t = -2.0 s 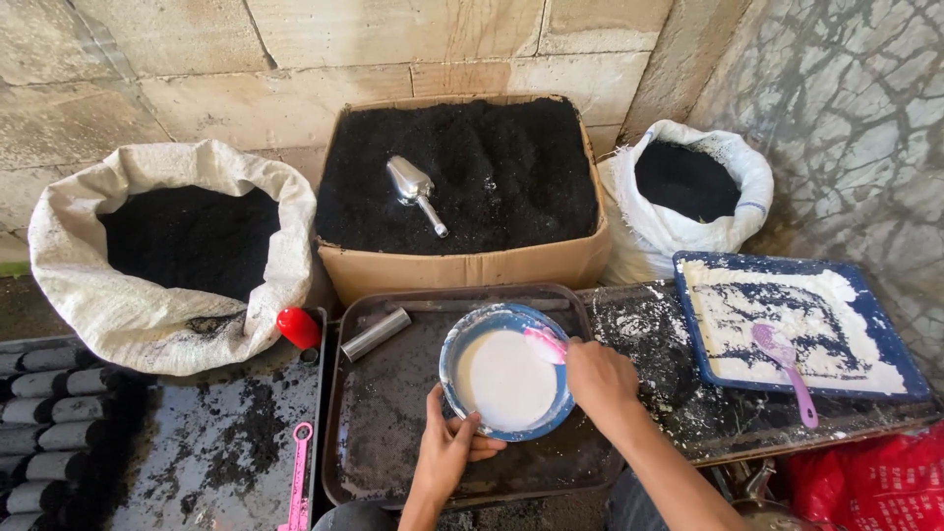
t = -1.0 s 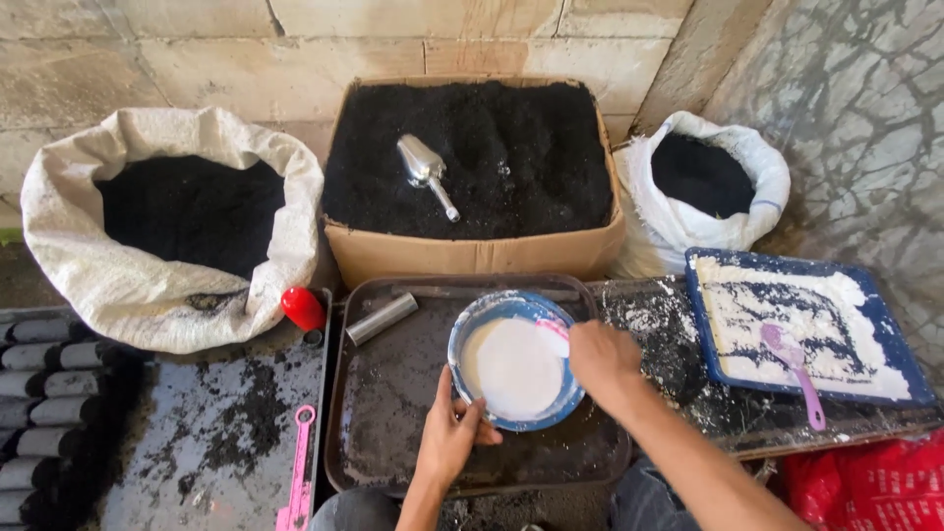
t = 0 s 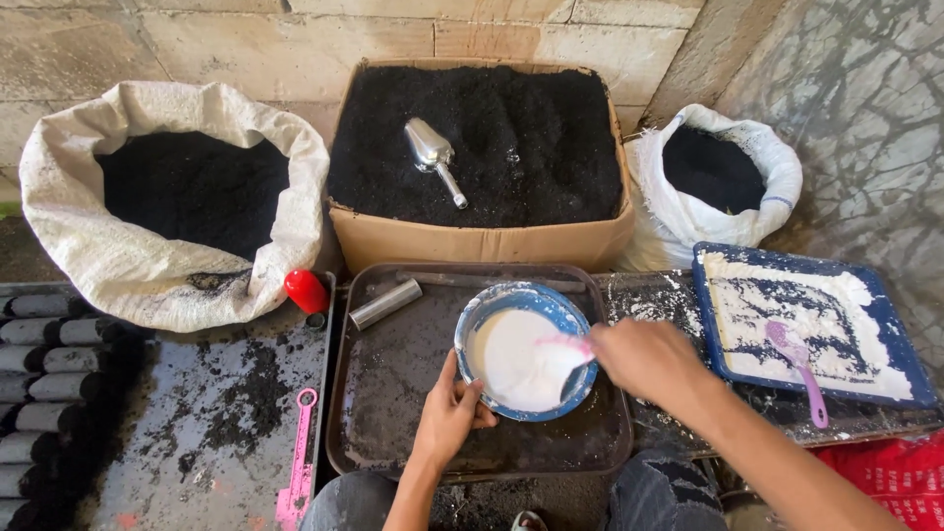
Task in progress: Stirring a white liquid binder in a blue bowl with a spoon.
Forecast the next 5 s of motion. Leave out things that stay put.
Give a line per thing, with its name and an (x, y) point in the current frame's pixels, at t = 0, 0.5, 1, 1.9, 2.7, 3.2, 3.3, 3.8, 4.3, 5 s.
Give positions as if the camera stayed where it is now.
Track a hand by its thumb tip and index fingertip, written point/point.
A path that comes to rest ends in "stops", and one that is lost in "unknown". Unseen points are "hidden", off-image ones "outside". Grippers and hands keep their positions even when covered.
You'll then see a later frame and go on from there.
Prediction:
pink plastic spoon: (569, 348) (556, 339) (510, 349) (542, 323) (556, 369) (544, 323) (530, 328) (539, 385) (551, 324) (543, 387)
right hand: (609, 353)/(609, 363) (575, 334)/(578, 346) (523, 345)/(544, 363) (537, 354)/(571, 341) (573, 363)/(589, 361) (554, 337)/(569, 352) (532, 349)/(556, 350) (562, 388)/(568, 388) (583, 336)/(578, 356) (575, 391)/(573, 384)

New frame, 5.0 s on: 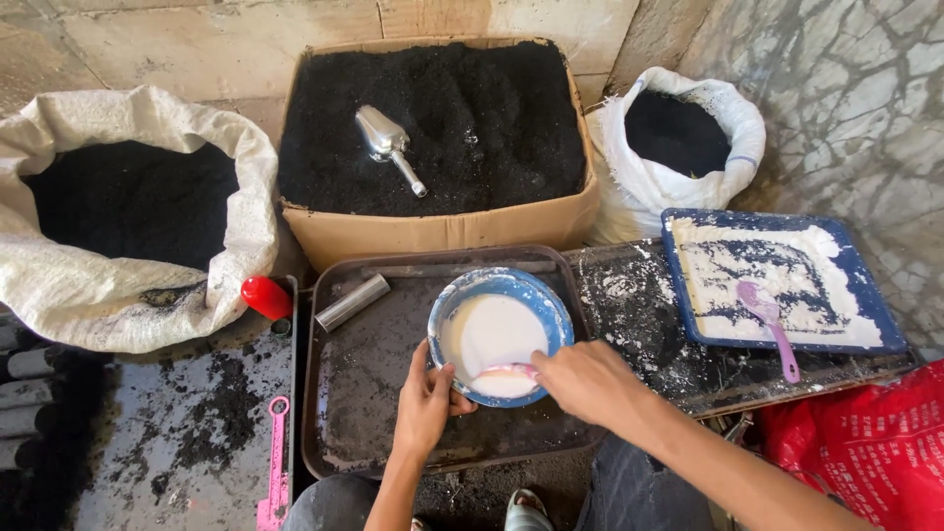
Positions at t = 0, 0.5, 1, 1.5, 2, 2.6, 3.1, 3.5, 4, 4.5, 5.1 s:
pink plastic spoon: (513, 372) (517, 311) (489, 363) (530, 305) (478, 334) (489, 309) (518, 314) (519, 367) (488, 348) (532, 280) (528, 311)
left hand: (448, 368)/(424, 339) (449, 370)/(423, 338) (446, 367)/(422, 339) (448, 368)/(420, 338) (448, 368)/(422, 338) (441, 370)/(421, 345) (435, 372)/(430, 361) (438, 375)/(433, 365) (438, 370)/(438, 361) (437, 371)/(436, 359) (437, 370)/(425, 348)
right hand: (545, 373)/(544, 366) (517, 342)/(547, 343) (506, 366)/(521, 374) (566, 317)/(561, 333) (489, 332)/(509, 351) (531, 301)/(518, 300) (545, 298)/(549, 308) (537, 366)/(550, 365) (506, 355)/(515, 370) (559, 296)/(560, 301) (554, 327)/(554, 327)

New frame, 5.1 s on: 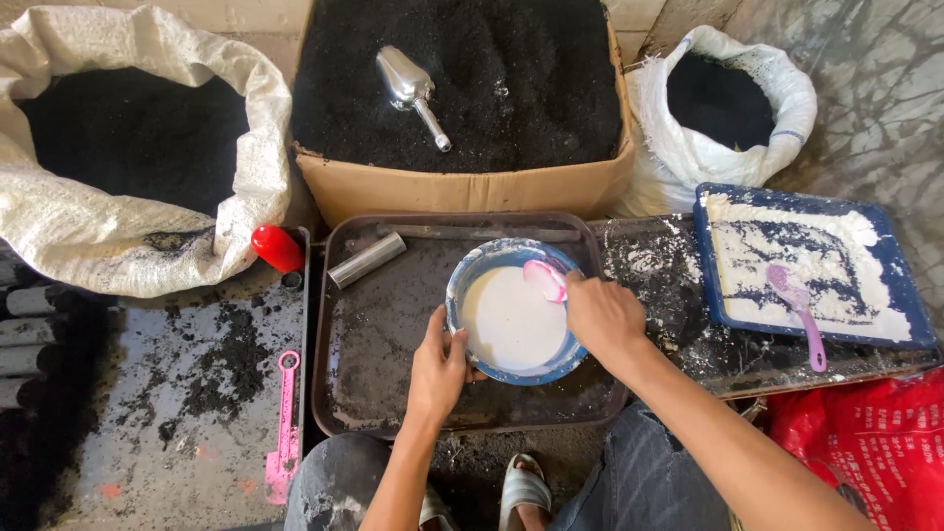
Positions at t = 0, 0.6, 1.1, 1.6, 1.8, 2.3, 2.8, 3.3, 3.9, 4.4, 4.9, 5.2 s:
pink plastic spoon: (550, 280) (509, 342) (551, 276) (502, 314) (530, 351) stops
purple plastic spoon: (799, 308) (799, 308) (799, 308) (799, 308) (799, 308) (821, 304) (925, 294) (807, 305) (812, 301) (822, 299) (811, 295) (662, 264)
left hand: (457, 335)/(444, 312) (456, 331)/(440, 310) (459, 334)/(444, 310) (463, 330)/(443, 306) (467, 330)/(448, 299) (467, 332)/(460, 303) (467, 332)/(447, 305) (462, 333)/(438, 304) (463, 333)/(439, 303) (465, 332)/(445, 301) (472, 330)/(462, 303) (471, 334)/(451, 300)
right hand: (579, 298)/(578, 299) (544, 346)/(533, 349) (582, 293)/(578, 292) (524, 328)/(529, 335) (571, 346)/(578, 342) (817, 320)/(829, 325) outside/(939, 308) (873, 334)/(844, 312) (861, 291)/(830, 302) (885, 310)/(853, 317) (887, 316)/(850, 313) (716, 274)/(694, 266)

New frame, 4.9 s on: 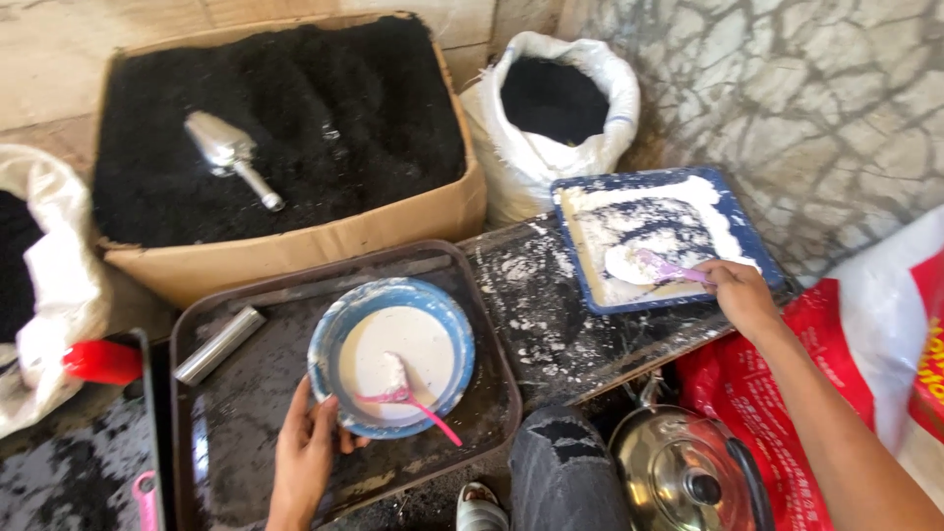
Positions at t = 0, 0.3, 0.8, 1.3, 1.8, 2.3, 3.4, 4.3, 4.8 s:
pink plastic spoon: (407, 397) (407, 397) (407, 397) (407, 397) (401, 389) (420, 351) (366, 373) (376, 398) (414, 343)
purple plastic spoon: (656, 268) (502, 280) (516, 266) (641, 285) stops
left hand: (330, 398)/(321, 369) (328, 404)/(307, 370) (319, 408)/(300, 375) stops
right hand: (719, 272)/(694, 275) (555, 276)/(538, 272) (566, 282)/(551, 265) (561, 339)/(554, 326) (426, 403)/(408, 367) (444, 342)/(448, 337) (395, 408)/(376, 375) (420, 427)/(396, 396) (452, 377)/(433, 338)

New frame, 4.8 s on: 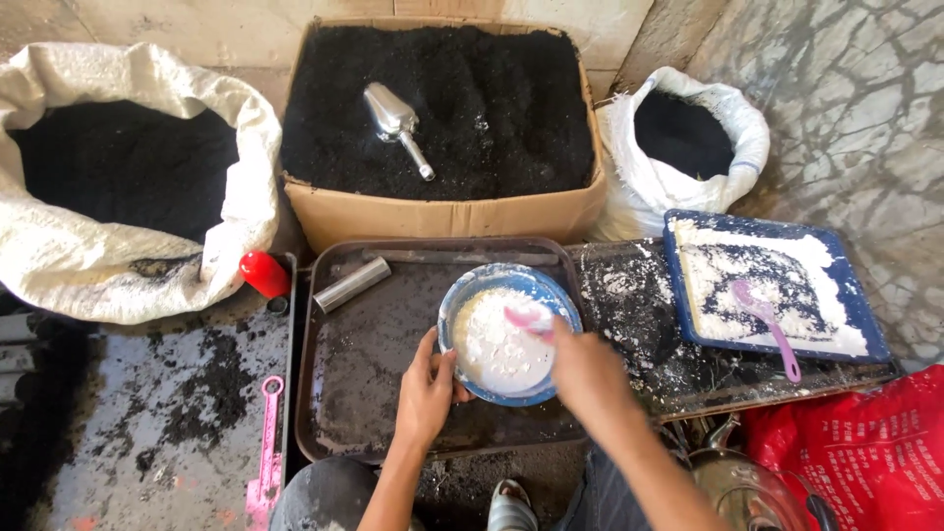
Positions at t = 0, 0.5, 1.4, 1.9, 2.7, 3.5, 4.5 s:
pink plastic spoon: (529, 322) (514, 388) (535, 380) (501, 317) (541, 325) (516, 373) (547, 335)
right hand: (572, 358)/(556, 319) (564, 401)/(538, 379) (586, 378)/(557, 375) (572, 323)/(524, 312) (587, 344)/(566, 316) (574, 407)/(544, 375) (575, 334)/(590, 340)

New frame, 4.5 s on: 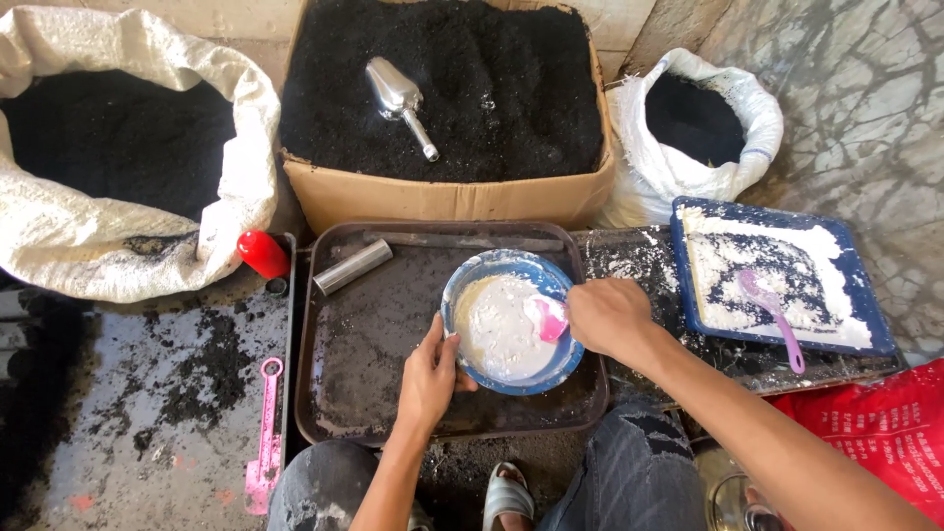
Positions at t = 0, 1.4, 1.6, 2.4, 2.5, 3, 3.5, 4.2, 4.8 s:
pink plastic spoon: (552, 322) (521, 342) (539, 340) (565, 292) (565, 291) (574, 271) (569, 268) (541, 289) (502, 300)
right hand: (581, 321)/(596, 328) (559, 355)/(552, 350) (582, 350)/(576, 345) (618, 305)/(620, 301) (615, 306)/(618, 302) (619, 291)/(626, 288) (604, 285)/(611, 283) (569, 308)/(578, 320) (522, 310)/(527, 315)

